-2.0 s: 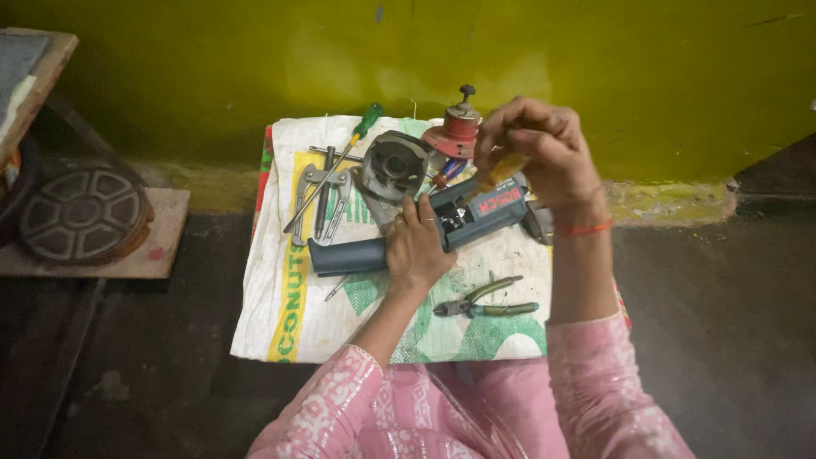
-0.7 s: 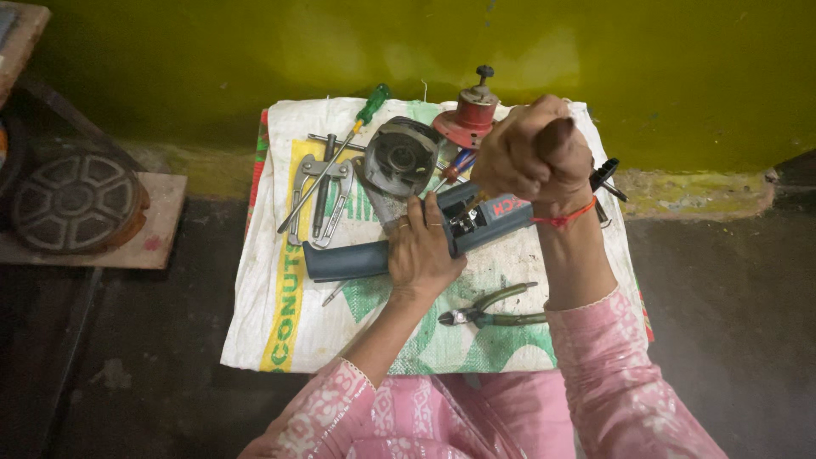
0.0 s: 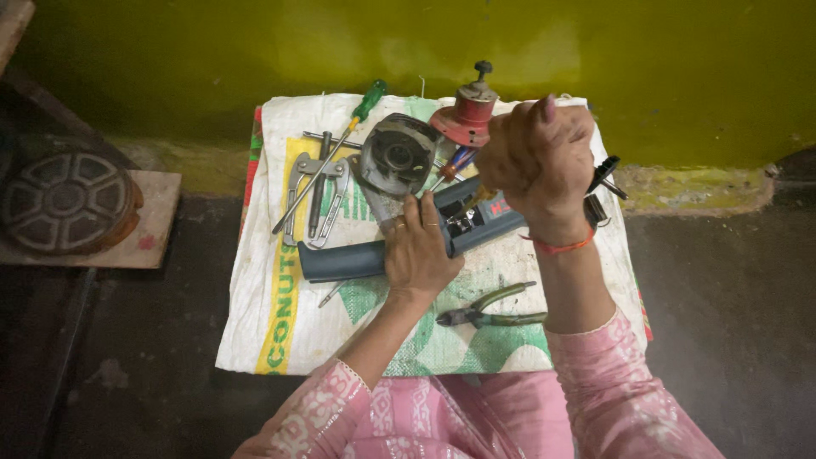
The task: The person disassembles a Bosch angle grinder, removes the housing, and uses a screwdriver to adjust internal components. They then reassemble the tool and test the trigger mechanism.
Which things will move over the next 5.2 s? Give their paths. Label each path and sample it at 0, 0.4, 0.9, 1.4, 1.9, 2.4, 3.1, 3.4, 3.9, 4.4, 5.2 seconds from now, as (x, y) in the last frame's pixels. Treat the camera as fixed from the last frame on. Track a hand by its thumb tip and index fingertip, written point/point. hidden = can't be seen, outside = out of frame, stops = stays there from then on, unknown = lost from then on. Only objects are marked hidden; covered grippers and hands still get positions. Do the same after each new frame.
blue Bosch angle grinder housing: (436, 233) (435, 232) (436, 234) (441, 229) (438, 230) (437, 229) (433, 231) (436, 233) (436, 235) (441, 251) (433, 224)
yellow-handled screwdriver: (482, 195) (510, 188) hidden (557, 324) hidden (501, 259) (459, 167) (485, 190) (539, 237) (527, 283) (517, 284)
left hand: (462, 255)/(423, 189) (461, 258)/(422, 190) (461, 257)/(422, 192) (459, 252)/(422, 189) (461, 257)/(422, 190) (460, 255)/(420, 189) (462, 255)/(422, 190) (462, 256)/(423, 189) (458, 265)/(420, 197) (457, 310)/(408, 205) (440, 272)/(384, 202)
right hand: (547, 113)/(534, 173) (603, 103)/(572, 164) (594, 93)/(544, 152) (577, 111)/(545, 148) (538, 107)/(514, 120) (570, 90)/(511, 128) (535, 112)/(490, 144) (547, 101)/(499, 127) (592, 198)/(597, 205) (567, 236)/(571, 234) (558, 236)/(560, 234)

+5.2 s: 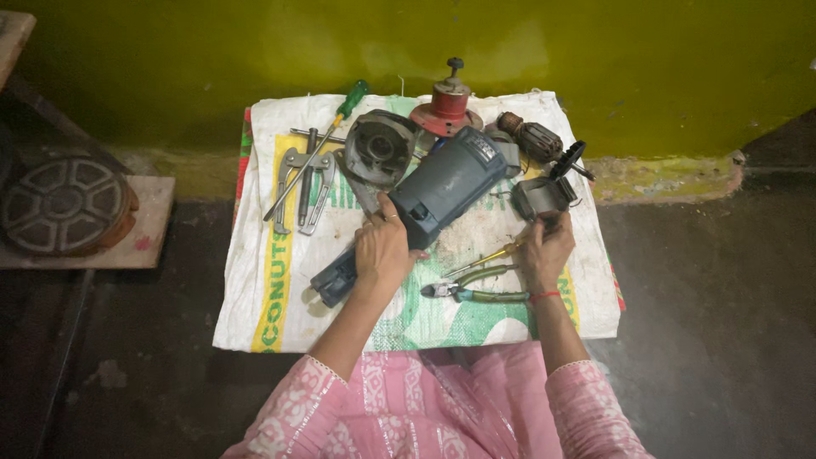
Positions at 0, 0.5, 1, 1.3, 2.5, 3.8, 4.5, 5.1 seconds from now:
yellow-handled screwdriver: (495, 255) (531, 276) stops
green-handled cutting pliers: (471, 287) (471, 287) (474, 289) (465, 288) (461, 226) (440, 223) (427, 223) (435, 225)
left hand: (429, 255)/(375, 191) (429, 261)/(378, 203) (424, 256)/(378, 195) (421, 261)/(372, 193) (405, 257)/(377, 228) (410, 257)/(379, 232) (392, 288)/(355, 246) (381, 288)/(361, 254)
right hand: (539, 219)/(541, 218) (527, 221)/(543, 218) (472, 310)/(478, 268) (470, 315)/(479, 283) (459, 253)/(475, 213) (434, 249)/(441, 197) (430, 252)/(420, 202) (441, 254)/(432, 208)

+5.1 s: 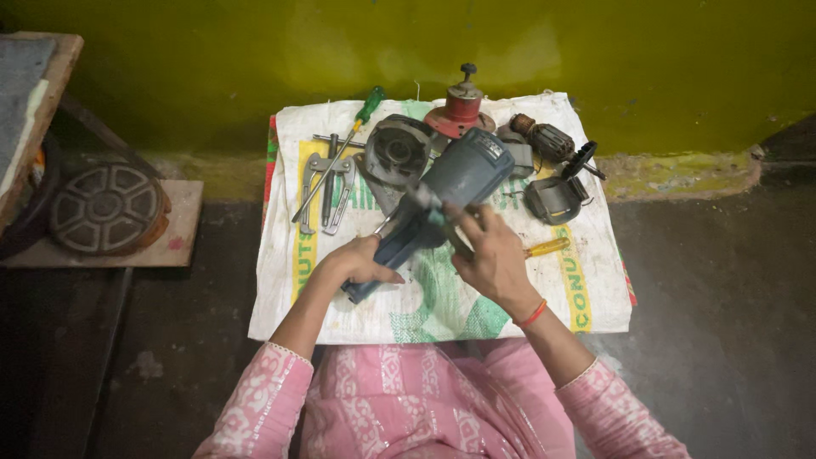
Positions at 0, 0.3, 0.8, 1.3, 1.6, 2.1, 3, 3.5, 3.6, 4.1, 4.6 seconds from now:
blue Bosch angle grinder housing: (436, 208) (435, 207) (436, 207) (434, 207) (441, 215) (456, 212) (455, 196) (408, 221) (405, 223) (389, 218) (387, 216)
green-handled cutting pliers: (449, 222) (455, 219) (450, 231) (510, 221) (516, 219) (525, 223) (521, 217) (520, 217) (523, 217) (523, 215) (523, 224)
left hand: (397, 284)/(377, 252) (394, 286)/(376, 255) (392, 285)/(371, 259) (390, 286)/(371, 257) (415, 291)/(413, 288) (433, 286)/(436, 287) (469, 285)/(471, 266) (494, 293)/(482, 247) (486, 281)/(475, 238) (475, 255)/(463, 223) (472, 255)/(462, 220)
right hand: (455, 250)/(446, 205) (463, 245)/(458, 200) (464, 255)/(454, 215) (506, 246)/(521, 210) (514, 244)/(536, 216) (517, 245)/(540, 215) (516, 244)/(540, 214) (517, 241)/(537, 213) (517, 243)/(538, 214) (517, 242)/(538, 215) (487, 271)/(499, 229)

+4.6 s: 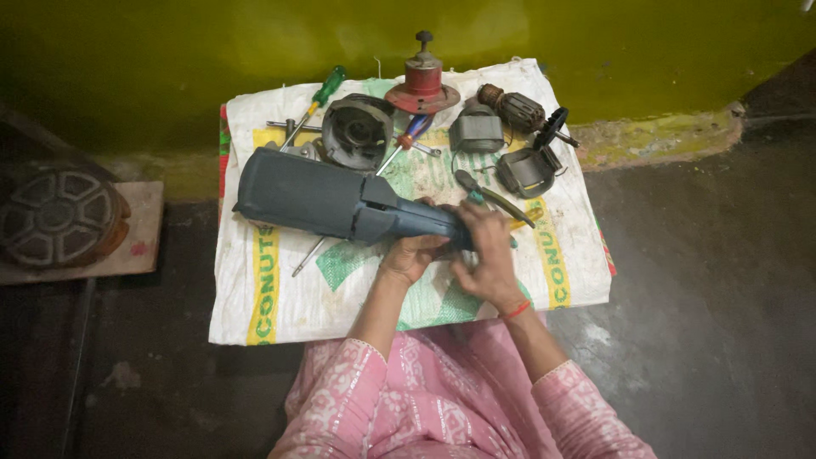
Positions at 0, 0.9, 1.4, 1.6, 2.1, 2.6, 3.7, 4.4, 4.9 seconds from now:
left hand: (442, 242)/(431, 207) (447, 244)/(439, 203) (446, 243)/(440, 205) (456, 247)/(453, 236) (420, 217)/(427, 197) (422, 218)/(426, 202) (424, 257)/(442, 174) (389, 251)/(385, 176) (373, 265)/(393, 165)
right hand: (458, 258)/(465, 213) (455, 242)/(463, 209) (454, 243)/(465, 208) (452, 244)/(465, 208) (454, 246)/(463, 206) (451, 249)/(461, 203) (437, 235)/(447, 212) (412, 246)/(423, 196) (392, 246)/(407, 193)

